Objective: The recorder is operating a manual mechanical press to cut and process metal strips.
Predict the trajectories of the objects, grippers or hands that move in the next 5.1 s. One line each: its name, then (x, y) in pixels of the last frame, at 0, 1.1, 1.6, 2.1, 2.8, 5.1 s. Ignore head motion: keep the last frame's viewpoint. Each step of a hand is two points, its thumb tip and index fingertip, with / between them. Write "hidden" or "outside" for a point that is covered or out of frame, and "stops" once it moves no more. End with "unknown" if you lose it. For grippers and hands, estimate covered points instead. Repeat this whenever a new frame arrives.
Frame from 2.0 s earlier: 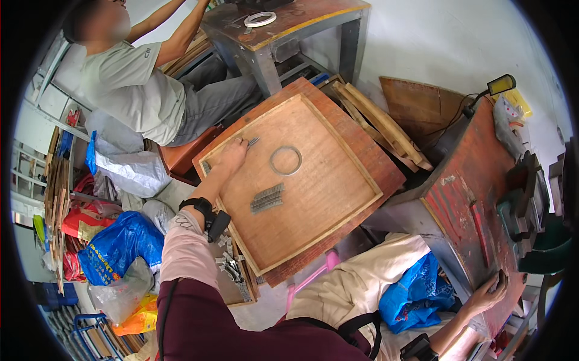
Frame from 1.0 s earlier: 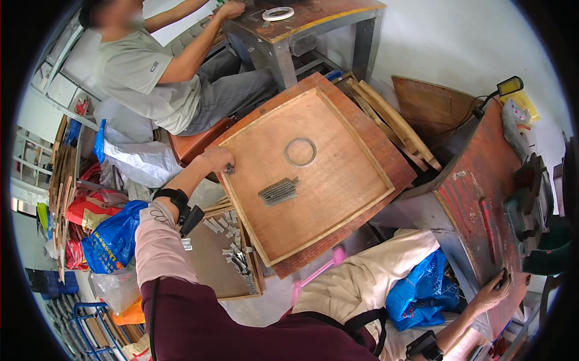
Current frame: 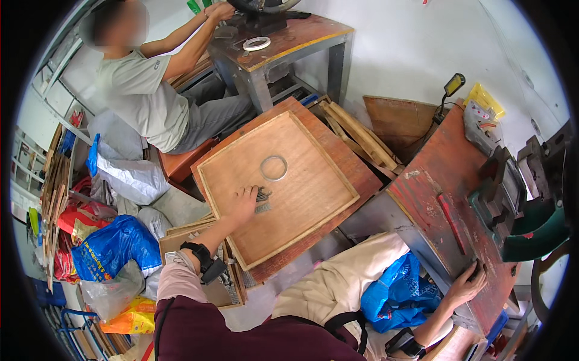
large bundle of metal strips: (262, 200) (476, 279) (471, 271) (468, 272) (506, 194) hidden
flat red bar: (451, 223) (451, 223) (451, 223) (451, 223) (451, 223) (501, 184)
left hand: (256, 205)/(256, 187) (468, 281)/(487, 269) (465, 281)/(482, 264) (461, 279)/(480, 262) (497, 196)/(511, 149) (507, 184)/(500, 168)
right hand: (476, 264)/(481, 263) (472, 294)/(497, 277) (499, 291)/(497, 272) (473, 282)/(491, 265) (503, 215)/(531, 207) unknown

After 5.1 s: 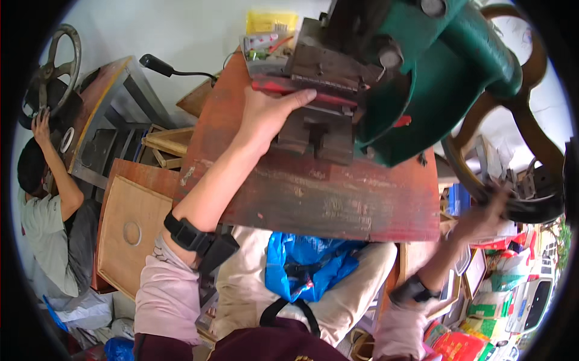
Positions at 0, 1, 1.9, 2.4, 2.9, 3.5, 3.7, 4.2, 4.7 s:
large bundle of metal strips: hidden (323, 77) (323, 77) (317, 83) (294, 90) (312, 273) (309, 277) (299, 271) (286, 265)
small bunch of metal strips: hidden hidden hidden hidden hidden (144, 282) (144, 282) (147, 273) (180, 256)
flat red bar: (303, 94) (302, 87) (298, 119) (267, 183) stops
left hand: (312, 86)/(298, 75) (309, 89)/(281, 80) (282, 132)/(267, 107) (301, 112)/(288, 65) (294, 110)/(273, 88) (303, 276)/(297, 268) (306, 286)/(301, 265) (152, 274)/(145, 268) (186, 253)/(190, 248)

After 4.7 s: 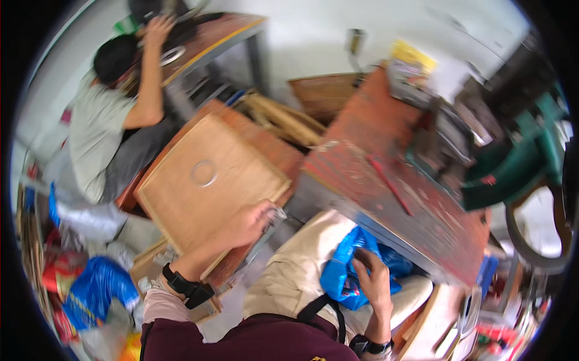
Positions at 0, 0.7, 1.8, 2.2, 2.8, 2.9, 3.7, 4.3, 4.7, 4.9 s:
small bunch of metal strips: (276, 215) (463, 146) hidden hidden hidden hidden hidden (452, 126) (448, 132) (450, 199)
flat red bar: (389, 184) (389, 184) (433, 121) (444, 118) (435, 115) (438, 117) (433, 114) (370, 187) stops
large spoked press handwheel: (543, 221) (543, 221) (543, 221) (543, 221) (559, 185) stops
left hand: (273, 215)/(277, 213) (441, 139)/(432, 130) (422, 121)/(421, 104) (434, 114)/(428, 87) (425, 106)/(411, 60) (425, 105)/(410, 57) (420, 104)/(418, 75) (406, 146)/(415, 115) (428, 133)/(429, 121) (433, 200)/(436, 197)
right hand: (356, 264)/(363, 249) (465, 175)/(466, 161) (468, 138)/(463, 135) (493, 202)/(492, 189) unknown

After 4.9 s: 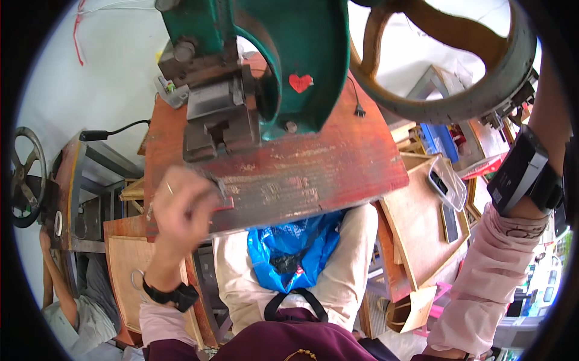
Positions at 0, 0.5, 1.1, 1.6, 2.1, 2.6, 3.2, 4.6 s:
thin tape ring: (138, 280) (138, 280) (111, 259) (136, 137) hidden hidden hidden hidden
shallow square wooden tray: (136, 284) (136, 284) (136, 284) (136, 284) (158, 286) (140, 295) (105, 213) hidden
left hand: (215, 191)/(209, 190) (197, 292)/(185, 285) (117, 270)/(116, 267) (140, 164)/(134, 157) (185, 343)/(183, 355) (158, 346)/(152, 344) (105, 244)/(101, 240) (161, 227)/(156, 211)

